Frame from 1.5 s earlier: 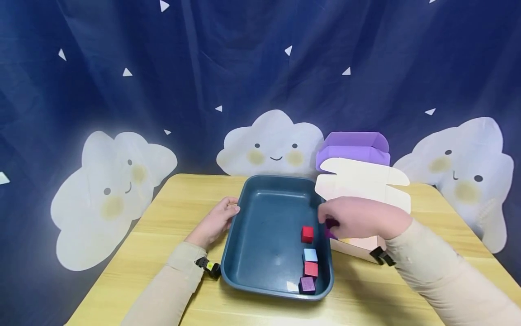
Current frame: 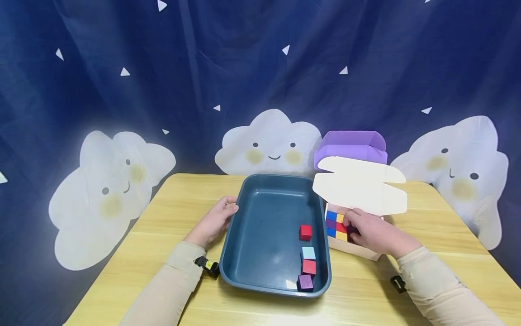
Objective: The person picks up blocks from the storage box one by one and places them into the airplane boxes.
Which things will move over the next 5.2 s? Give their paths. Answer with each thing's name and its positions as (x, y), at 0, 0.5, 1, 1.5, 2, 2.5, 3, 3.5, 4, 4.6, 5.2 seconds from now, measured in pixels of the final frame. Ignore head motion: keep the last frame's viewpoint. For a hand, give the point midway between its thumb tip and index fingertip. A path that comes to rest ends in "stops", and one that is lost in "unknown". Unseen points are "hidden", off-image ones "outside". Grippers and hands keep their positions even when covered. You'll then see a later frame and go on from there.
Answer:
light blue block: (308, 254) (308, 254) (308, 254) (302, 258) (316, 228) (357, 234) (353, 238) stops
red block: (305, 233) (305, 233) (305, 233) (305, 233) (305, 233) (305, 233) (305, 233) (305, 233) (305, 233) (303, 238) (335, 209)
right hand: (347, 233) (339, 226) (302, 240) (302, 265) (314, 231) (353, 233) (348, 239) (348, 230) (308, 221) (302, 238) (331, 214)

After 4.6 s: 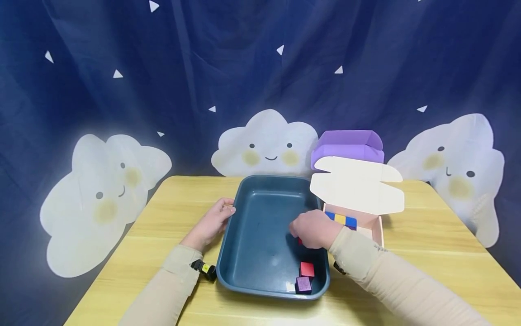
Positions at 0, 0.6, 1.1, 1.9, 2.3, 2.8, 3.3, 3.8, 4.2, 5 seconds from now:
red block: (300, 240) (332, 209) (362, 216) (360, 224) stops
red block: (307, 269) (307, 269) (307, 269) (307, 269) (307, 269) (307, 269) (307, 269) (307, 269) (307, 269) (320, 245)
purple block: (303, 284) (303, 284) (303, 284) (303, 284) (303, 284) (303, 284) (303, 284) (295, 282) (295, 252) (295, 275)
right hand: (300, 239) (328, 215) (357, 220) (359, 226) (350, 222) (305, 250) (302, 273) (292, 286) (295, 259) (297, 272)

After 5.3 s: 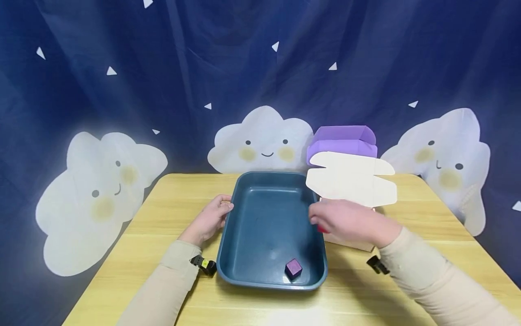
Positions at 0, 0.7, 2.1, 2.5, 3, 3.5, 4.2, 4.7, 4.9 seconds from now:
red block: (322, 228) (358, 226) hidden (359, 235) stops
purple block: (293, 268) (293, 268) (293, 268) (293, 269) (294, 258) (347, 214) (357, 223) stops
right hand: (315, 225) (354, 229) (314, 239) (293, 269) (296, 259) (344, 217) (356, 225) stops

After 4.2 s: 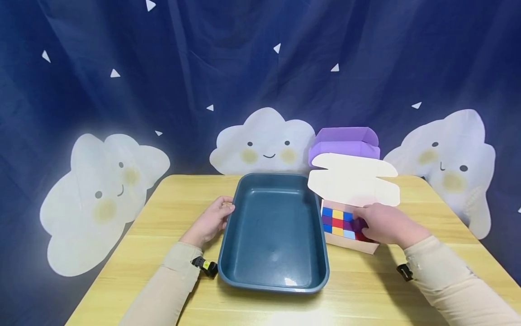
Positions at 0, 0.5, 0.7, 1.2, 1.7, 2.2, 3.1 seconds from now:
right hand: (358, 227) (356, 230) (356, 228) (357, 232) (350, 239) (354, 236) (353, 233)

